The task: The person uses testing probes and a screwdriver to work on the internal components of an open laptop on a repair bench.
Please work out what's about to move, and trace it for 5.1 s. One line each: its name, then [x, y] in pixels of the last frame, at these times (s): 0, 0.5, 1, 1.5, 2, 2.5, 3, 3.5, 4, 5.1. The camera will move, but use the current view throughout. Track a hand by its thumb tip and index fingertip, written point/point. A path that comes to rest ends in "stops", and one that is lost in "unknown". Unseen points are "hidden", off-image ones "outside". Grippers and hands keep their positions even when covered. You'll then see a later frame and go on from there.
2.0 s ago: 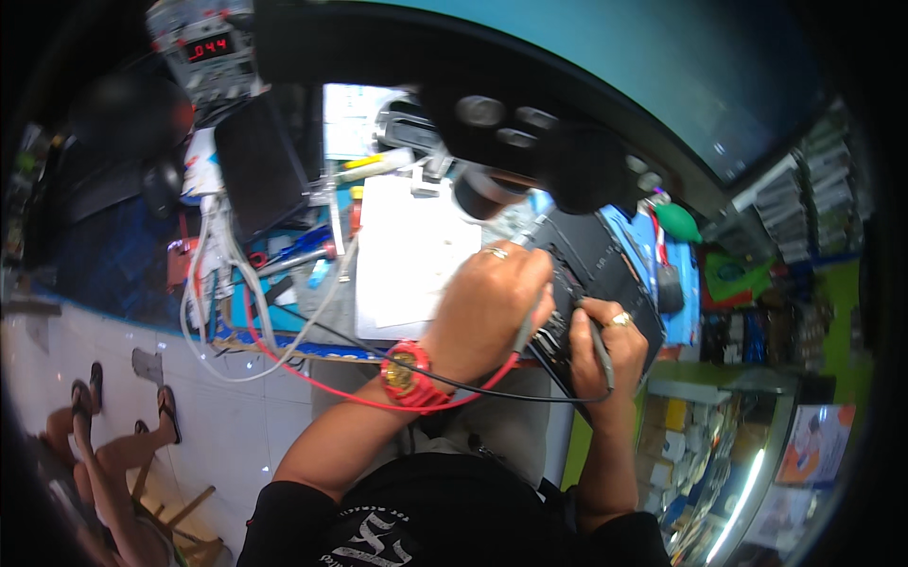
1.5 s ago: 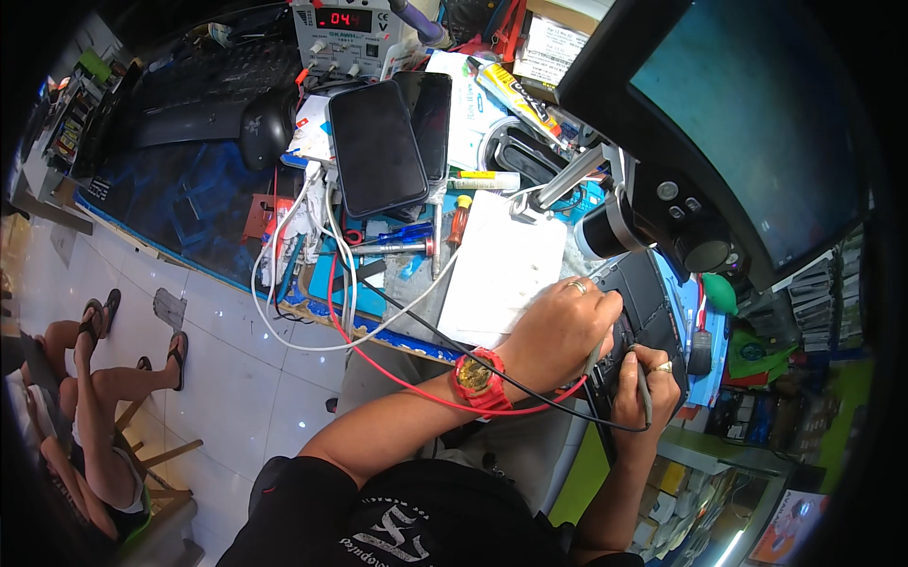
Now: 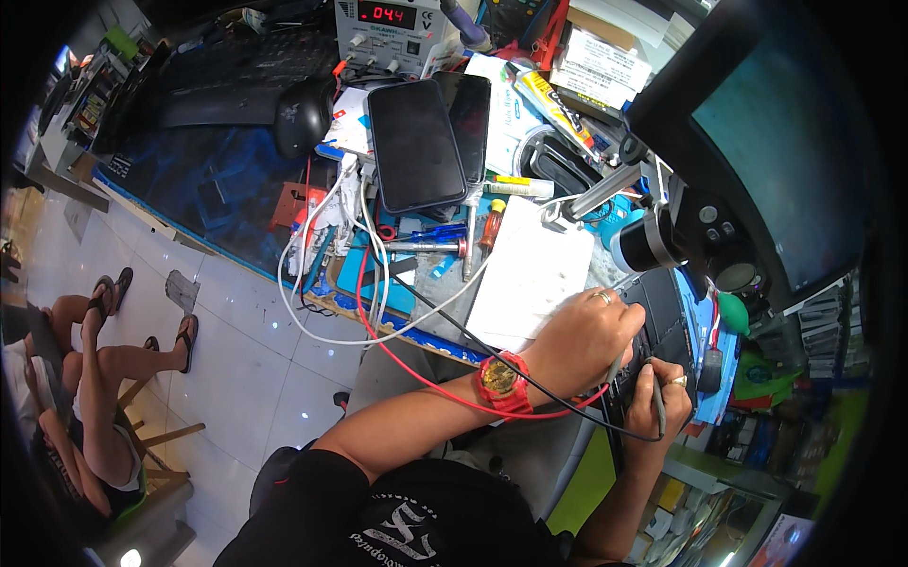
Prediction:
grey test probe with red lead: [616, 367] [615, 368] [599, 365] [598, 364] [617, 364] [619, 363] [618, 365] [597, 364] [606, 368] [615, 365]

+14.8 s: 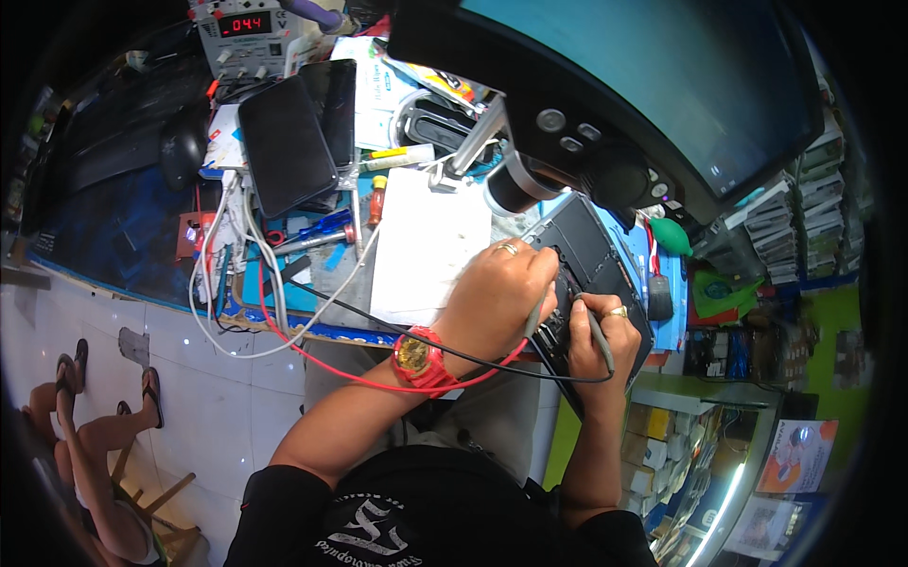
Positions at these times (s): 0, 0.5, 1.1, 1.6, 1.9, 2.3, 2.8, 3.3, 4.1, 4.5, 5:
grey test probe with red lead: [535, 315] [537, 318] [467, 275] [469, 263] [471, 273] [477, 286] [505, 302] [513, 307] [525, 316] stops
grey test probe with black lead: [597, 336] [600, 339] [582, 326] [566, 314] [566, 314] [566, 314] [549, 322] [574, 321] [588, 343] [586, 354] [585, 352]
left hand: [546, 286]/[542, 277] [546, 287]/[540, 280] [504, 263]/[501, 253] [508, 252]/[497, 249] [513, 258]/[506, 256] [519, 270]/[512, 266] [532, 282]/[529, 274] [537, 287]/[536, 276] [542, 289]/[537, 280] stops
right hand: [579, 303]/[582, 304] [579, 305]/[583, 304] outside outside/[320, 566] outside outside [554, 326]/[549, 311] [569, 309]/[576, 304] [577, 323]/[584, 319] [577, 312]/[590, 310] [571, 313]/[577, 315]

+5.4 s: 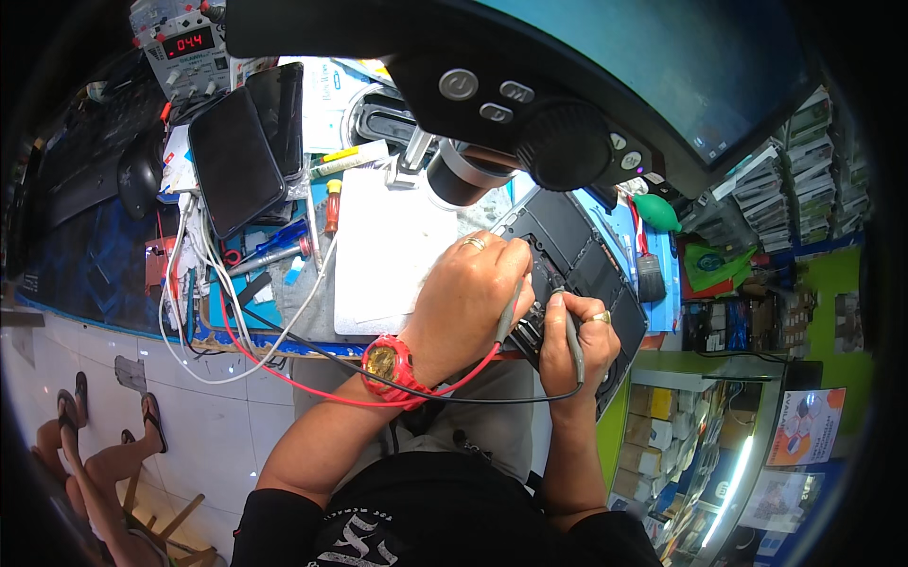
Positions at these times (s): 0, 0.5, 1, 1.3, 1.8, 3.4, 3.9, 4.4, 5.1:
grey test probe with red lead: [508, 313] [520, 309] stops

